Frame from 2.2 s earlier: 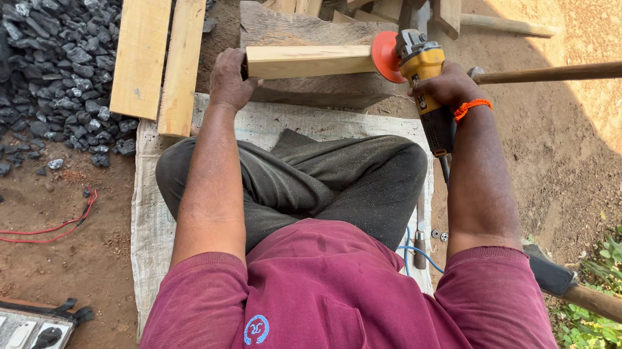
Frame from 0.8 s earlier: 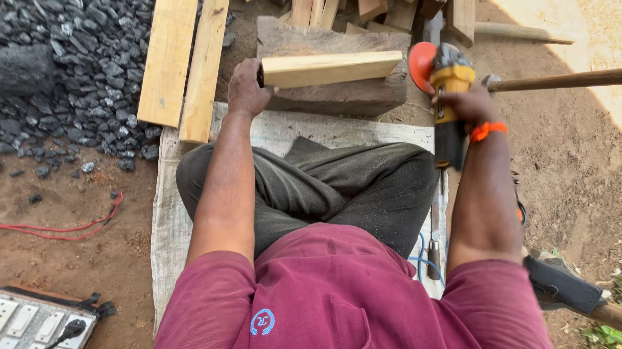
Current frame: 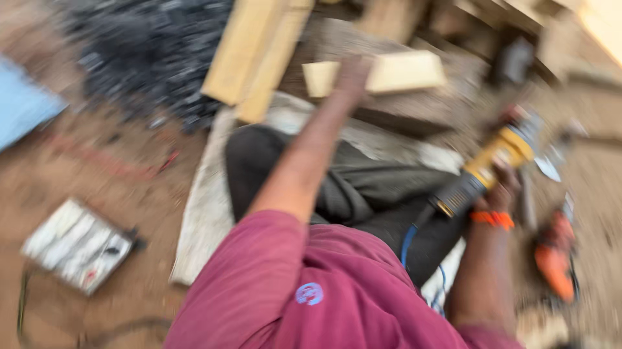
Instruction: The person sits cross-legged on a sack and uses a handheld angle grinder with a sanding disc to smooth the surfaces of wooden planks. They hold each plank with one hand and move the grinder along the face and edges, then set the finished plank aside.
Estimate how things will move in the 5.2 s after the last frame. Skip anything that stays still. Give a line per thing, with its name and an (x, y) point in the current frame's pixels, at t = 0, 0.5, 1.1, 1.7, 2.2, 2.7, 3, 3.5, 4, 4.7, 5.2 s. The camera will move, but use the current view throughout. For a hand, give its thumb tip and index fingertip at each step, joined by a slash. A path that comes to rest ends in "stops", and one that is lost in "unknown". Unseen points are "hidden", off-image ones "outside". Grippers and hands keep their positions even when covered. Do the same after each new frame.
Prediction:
yellow angle grinder with orange disc: (494, 160) (482, 152) (472, 153) (487, 162) (490, 155) (489, 162) (495, 164) (490, 161) (470, 130) (465, 108) (465, 105)
plain pale wooden plank: (374, 74) (151, 68) (155, 71) stops
wooden plank with a green-painted face: (243, 41) (243, 41) (229, 40) (279, 36) (375, 71) (404, 85) (459, 110) (450, 107) (365, 71) stops
left hand: (373, 100)/(376, 59) (181, 80)/(136, 51) (224, 74)/(194, 51) (226, 74)/(224, 62) (323, 108)/(330, 65) (379, 123)/(362, 75) (443, 169)/(464, 129) (439, 157)/(454, 114) (311, 96)/(303, 56) (307, 98)/(302, 57) (306, 98)/(302, 57)
right hand: (496, 161)/(495, 147) (490, 152)/(475, 140) (479, 149)/(468, 134) (493, 160)/(480, 143) (497, 156)/(481, 138) (498, 159)/(483, 144) (502, 162)/(489, 146) (497, 161)/(484, 147) (459, 131)/(467, 112) (449, 113)/(456, 97) (449, 112)/(464, 95)

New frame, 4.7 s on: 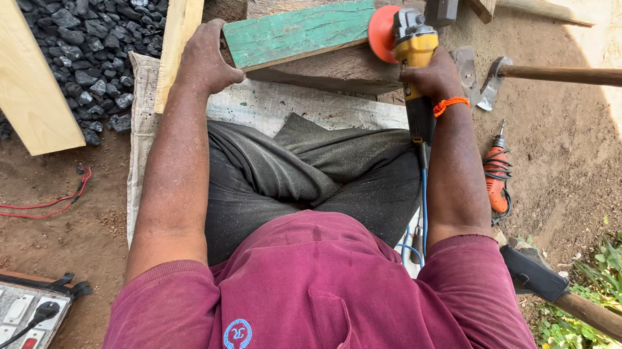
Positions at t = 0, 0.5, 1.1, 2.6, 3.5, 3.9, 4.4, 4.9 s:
yellow angle grinder with orange disc: (417, 70) (416, 67) (402, 65) (339, 64) (330, 65) (324, 68) (302, 48) (353, 44)
wooden plank with a green-painted face: (299, 34) (299, 33) (297, 35) (297, 30) (281, 31) stops
left hand: (241, 77)/(223, 24) (240, 78)/(223, 25) (238, 80)/(221, 23) (214, 56)/(217, 20) (316, 79)/(325, 92) (313, 83)/(320, 87) (295, 96)/(287, 89) (303, 90)/(297, 88)
right hand: (402, 78)/(407, 57) (401, 76)/(414, 54) (388, 74)/(395, 53) (325, 84)/(337, 48) (313, 82)/(325, 47) (313, 86)/(314, 55) (300, 72)/(303, 36) (339, 64)/(346, 42)

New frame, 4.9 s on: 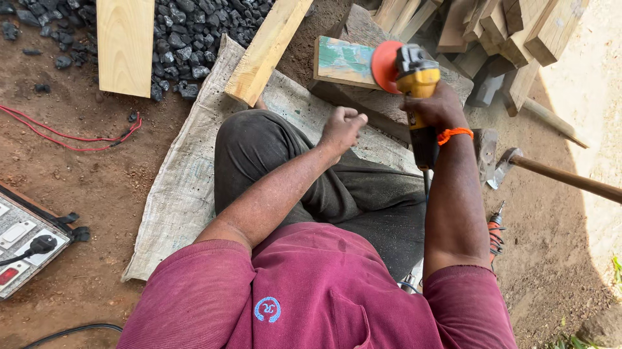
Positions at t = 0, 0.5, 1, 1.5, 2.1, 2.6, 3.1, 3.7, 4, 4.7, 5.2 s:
yellow angle grinder with orange disc: (420, 95) (415, 86) (370, 70) (394, 78) (396, 87) (370, 83) (431, 107) (427, 103) (417, 92) (445, 111) (442, 106)
left hand: (364, 118)/(355, 114) (329, 105)/(304, 75) (317, 104)/(305, 69) (322, 102)/(307, 70) (318, 70)/(315, 74) (348, 169)/(340, 156) (319, 85)/(299, 73) (317, 62)/(303, 28) (312, 66)/(302, 36) (314, 65)/(303, 34) (318, 67)/(311, 36)
right hand: (403, 107)/(414, 91) (400, 101)/(411, 86) (359, 89)/(376, 61) (380, 97)/(392, 76) (384, 104)/(402, 83) (361, 101)/(378, 72) (415, 118)/(428, 100) (412, 117)/(424, 101) (405, 106)/(416, 90) (429, 123)/(440, 112) (430, 113)/(440, 105)

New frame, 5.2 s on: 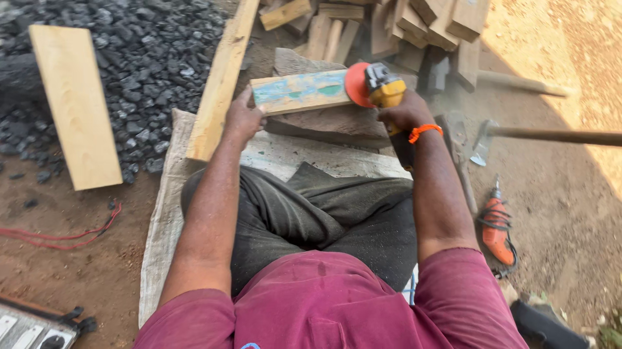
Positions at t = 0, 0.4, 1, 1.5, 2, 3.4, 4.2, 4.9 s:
yellow angle grinder with orange disc: (391, 107) (396, 102) (415, 113) (398, 106) (396, 107) (341, 95) (387, 97) (400, 115)
wooden plank with a green-painted face: (309, 90) (311, 88) (306, 89) (301, 92) (298, 93) (294, 90) (295, 91) (299, 90)
left hand: (264, 108)/(250, 84) (263, 109)/(247, 84) (258, 110)/(240, 80) (253, 110)/(232, 79) (254, 111)/(233, 82) (256, 112)/(244, 92) stops
right hand: (381, 117)/(389, 105) (386, 113)/(396, 100) (404, 123)/(407, 110) (387, 116)/(393, 106) (384, 120)/(391, 107) (331, 110)/(341, 91) (373, 110)/(380, 95) (390, 126)/(396, 107)

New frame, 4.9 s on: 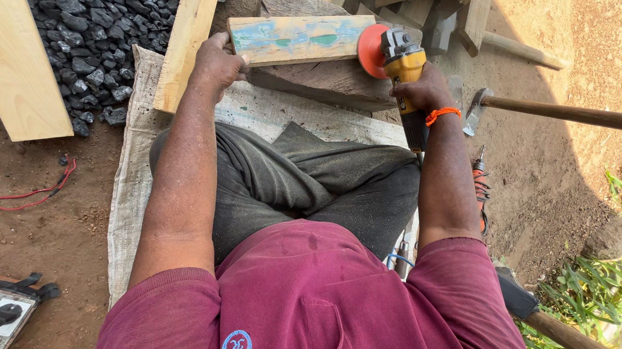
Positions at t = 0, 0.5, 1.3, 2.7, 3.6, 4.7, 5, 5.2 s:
yellow angle grinder with orange disc: (407, 81) (409, 82) (368, 59) (408, 80) (435, 139) (413, 105) (400, 83) (404, 85)
wooden plank with a green-painted face: (301, 40) (301, 38) (299, 41) (303, 38) (351, 93) (328, 96) (327, 102) (327, 102)
left hand: (245, 63)/(238, 38) (244, 61)/(235, 37) (246, 64)/(230, 36) (244, 61)/(234, 35) (283, 116)/(292, 101) (298, 145)/(282, 118) stops
right hand: (395, 92)/(404, 72) (394, 94)/(407, 74) (355, 77)/(366, 53) (395, 91)/(405, 72) (440, 139)/(427, 123) (401, 111)/(409, 94) (388, 95)/(395, 79) (392, 97)/(400, 81)

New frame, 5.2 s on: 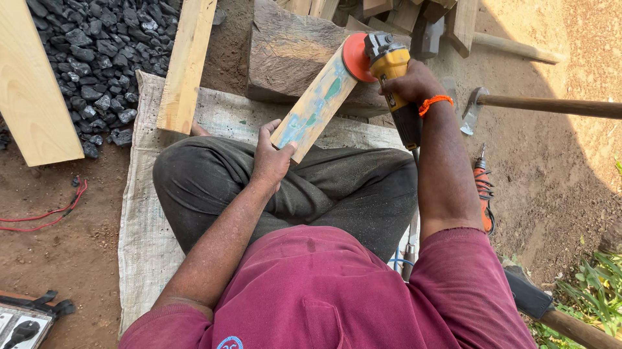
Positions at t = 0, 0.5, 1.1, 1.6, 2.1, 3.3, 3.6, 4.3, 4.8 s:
yellow angle grinder with orange disc: (395, 80) (424, 119) (432, 143) (432, 137) (407, 109) (410, 130) (402, 126) (381, 106) (407, 99)
wooden plank with a green-painted face: (318, 103) (333, 98) (331, 24) (269, 69) (292, 52) (328, 48) stops
left hand: (293, 147)/(278, 122) (303, 137)/(293, 127) (330, 21)/(315, 16) (196, 49)/(187, 45) (237, 54)/(223, 48) (387, 200)/(387, 194) (388, 175)/(372, 149) (377, 163)/(377, 145) (394, 156)/(389, 133)
right hand: (383, 92)/(391, 76) (418, 116)/(419, 106) (434, 141)/(421, 133) (432, 134)/(419, 127) (395, 111)/(403, 92) (407, 124)/(394, 114) (409, 128)/(387, 111) (381, 99)/(367, 84) (502, 274)/(503, 283)

